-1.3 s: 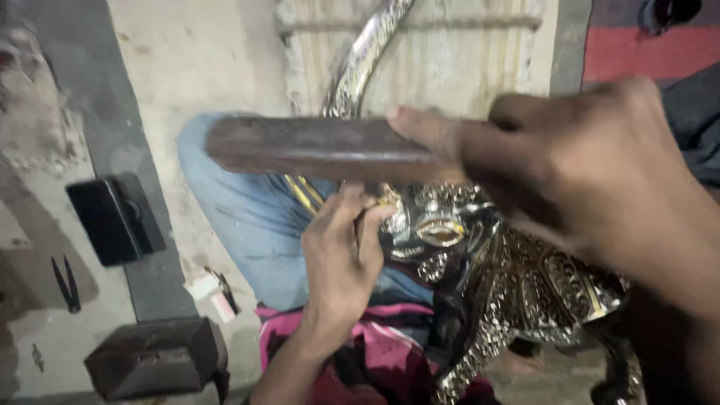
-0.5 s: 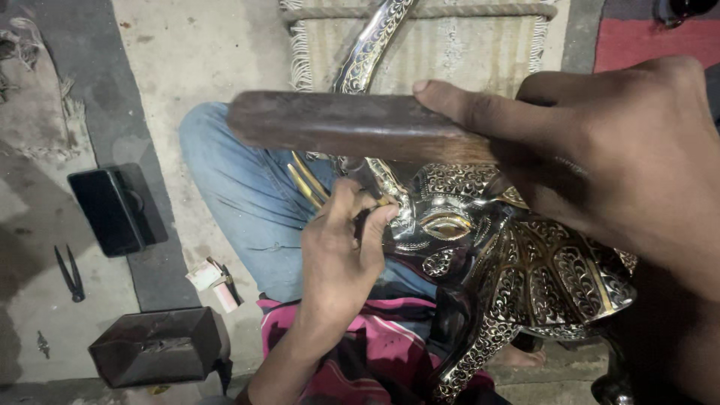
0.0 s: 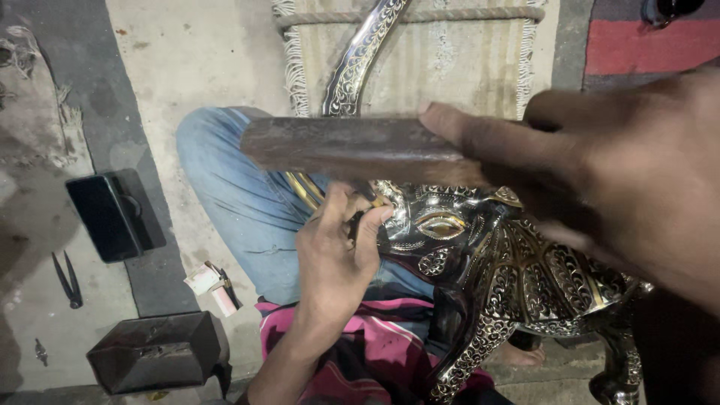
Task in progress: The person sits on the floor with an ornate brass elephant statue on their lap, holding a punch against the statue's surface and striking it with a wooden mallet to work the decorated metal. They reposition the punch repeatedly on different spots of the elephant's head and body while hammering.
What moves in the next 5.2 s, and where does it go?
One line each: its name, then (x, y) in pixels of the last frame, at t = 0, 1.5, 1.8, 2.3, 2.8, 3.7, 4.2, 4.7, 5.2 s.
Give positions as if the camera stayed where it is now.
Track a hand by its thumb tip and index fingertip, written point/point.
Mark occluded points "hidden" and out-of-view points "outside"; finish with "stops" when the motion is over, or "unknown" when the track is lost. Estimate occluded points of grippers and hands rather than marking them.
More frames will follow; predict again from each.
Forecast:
dark wooden mallet: (377, 151) (303, 34) (259, 15) (309, 78) (312, 79) (289, 62) (308, 107) (224, 68) (163, 63)
metal punch with yellow band: (370, 194) (328, 125) (327, 123) (332, 133) (335, 130) (335, 129) (334, 150) (320, 143) (319, 141)
left hand: (385, 207)/(361, 201) (351, 147)/(326, 125) (350, 142)/(328, 136) (340, 147)/(315, 116) (342, 147)/(319, 117) (345, 144)/(320, 116) (346, 149)/(330, 137) (334, 150)/(312, 137) (330, 148)/(310, 139)
right hand: (511, 179)/(449, 115) (511, 74)/outside (483, 85)/(399, 36) (464, 39)/outside (461, 71)/(352, 17) (482, 89)/(381, 29) (452, 106)/(381, 72) (475, 97)/(397, 36) (409, 101)/outside

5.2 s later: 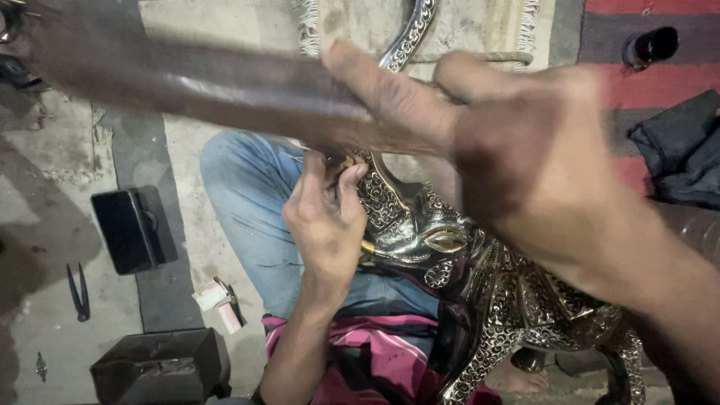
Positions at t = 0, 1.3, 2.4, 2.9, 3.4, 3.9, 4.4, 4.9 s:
dark wooden mallet: (253, 90) (331, 110) (327, 119) (305, 137) (626, 129) (635, 128) (395, 137) (369, 125)
metal punch with yellow band: (342, 159) (346, 155) (337, 170) (328, 204) (373, 196) (394, 178) (394, 179) (391, 187)
left hand: (351, 165)/(334, 156) (344, 168)/(325, 132) (351, 166)/(339, 143) (345, 179)/(329, 159) (395, 212)/(379, 199) (408, 197)/(390, 182) (406, 196)/(386, 190) (404, 205)/(389, 195)
right hand: (429, 122)/(350, 47) (441, 92)/(346, 63) (424, 87)/(310, 42) (467, 161)/(418, 90) (556, 221)/(598, 188) (558, 203)/(633, 120) (508, 165)/(467, 102) (500, 178)/(460, 114)

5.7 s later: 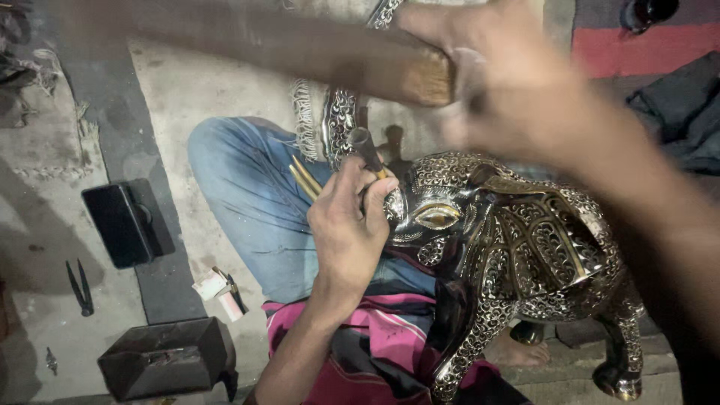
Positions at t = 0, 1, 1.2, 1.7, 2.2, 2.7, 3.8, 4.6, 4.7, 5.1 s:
dark wooden mallet: (287, 47) (349, 44) (408, 29) (363, 125) (355, 112) (433, 39) (490, 35) (408, 113) (426, 88) (407, 104)
metal punch with yellow band: (370, 156) (374, 158) (375, 160) (378, 169) (385, 171) (399, 161) (402, 158) (402, 165) (401, 158) (401, 159)
left hand: (385, 177)/(370, 168) (386, 178)/(369, 165) (381, 183)/(367, 165) (381, 185)/(369, 167) (397, 191)/(383, 171) (400, 185)/(391, 169) (399, 184)/(391, 161) (402, 185)/(392, 163) (396, 182)/(389, 157) (402, 185)/(395, 166)
right hand: (433, 93)/(399, 61) (447, 101)/(451, 103) (486, 101)/(461, 73) (490, 111)/(459, 83) (487, 133)/(477, 109) (491, 106)/(494, 79) (489, 99)/(489, 51) (544, 113)/(520, 94) (526, 107)/(507, 78) (536, 104)/(517, 93)

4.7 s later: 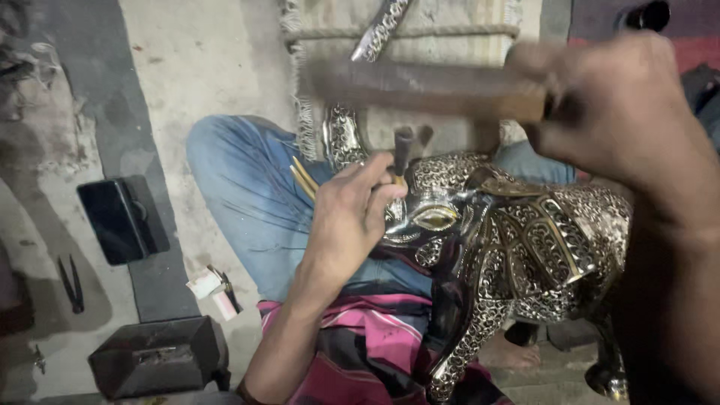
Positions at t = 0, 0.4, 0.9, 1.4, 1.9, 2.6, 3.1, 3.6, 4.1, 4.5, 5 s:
dark wooden mallet: (428, 91) (408, 106) (413, 108) (412, 50) (398, 58) (414, 54) (416, 101) (422, 95) (406, 99) (394, 123) (401, 145)
metal punch with yellow band: (402, 159) (402, 160) (397, 167) (394, 163) (394, 164) (393, 165) (392, 168) (392, 170) (391, 173) (389, 177) (391, 183)
left hand: (396, 182)/(390, 158) (402, 185)/(395, 166) (400, 195)/(393, 167) (398, 190)/(386, 169) (394, 192)/(389, 170) (397, 194)/(383, 178) (395, 193)/(385, 173) (392, 193)/(383, 176) (388, 195)/(381, 176) (385, 195)/(383, 180) (382, 199)/(381, 183)
right hand: (524, 111)/(506, 83) (533, 109)/(516, 98) (526, 144)/(520, 119) (505, 98)/(513, 93) (512, 115)/(489, 62) (511, 91)/(493, 89) (518, 115)/(488, 87) (546, 120)/(511, 82) (518, 137)/(485, 81) (529, 166)/(473, 83) (529, 189)/(481, 108)

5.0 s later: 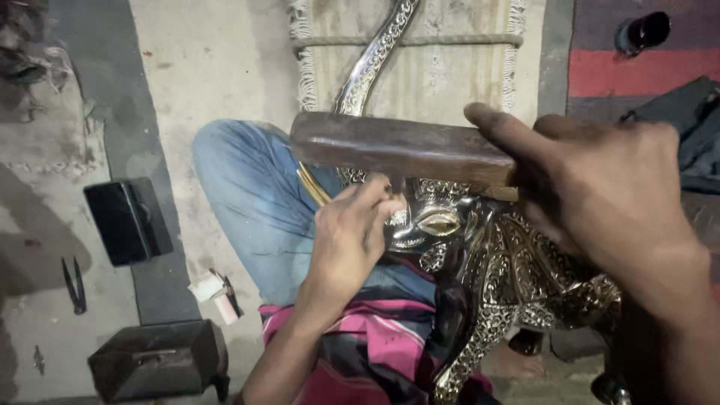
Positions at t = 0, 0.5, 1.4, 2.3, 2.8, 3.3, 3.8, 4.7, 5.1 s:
dark wooden mallet: (407, 151) (417, 135) (374, 135) (374, 138) (381, 136) (388, 129) (371, 121) (381, 150) (415, 65)
metal punch with yellow band: (397, 188) (389, 180) (380, 181) (383, 186) (381, 184) (380, 181) (379, 180) (374, 189) (374, 180)
left hand: (388, 204)/(388, 188) (394, 195)/(380, 193) (388, 199)/(372, 192) (382, 202)/(375, 193) (385, 202)/(374, 196) (380, 204)/(375, 190) (381, 202)/(374, 194) (376, 200)/(370, 192) (369, 204)/(369, 187)
right hand: (535, 196)/(488, 115) (552, 182)/(518, 112) (503, 151)/(485, 115) (514, 150)/(505, 129) (524, 139)/(493, 125) (525, 145)/(499, 117) (502, 175)/(481, 112) (499, 154)/(479, 121) (457, 149)/(446, 115)

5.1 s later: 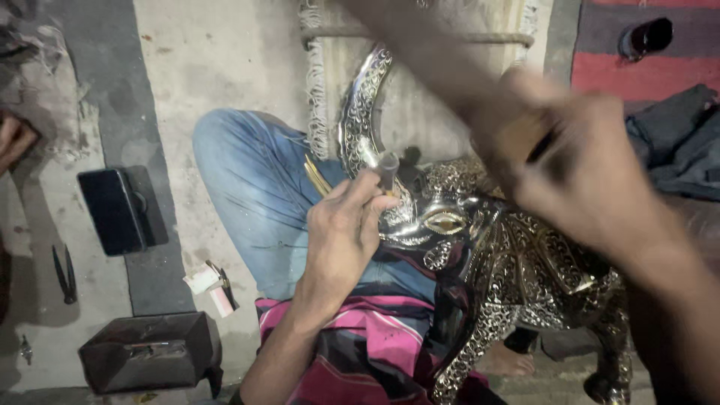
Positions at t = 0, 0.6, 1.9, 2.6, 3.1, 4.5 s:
dark wooden mallet: (444, 65) (401, 154) (418, 154) (444, 78) (413, 159) (430, 129)
metal punch with yellow band: (387, 177) (388, 187) (389, 192) (393, 185) stops
right hand: (480, 151)/(472, 117) (541, 187)/(497, 125) (550, 177)/(495, 107) (510, 158)/(490, 52) (538, 184)/(491, 112) (555, 163)/(517, 85)

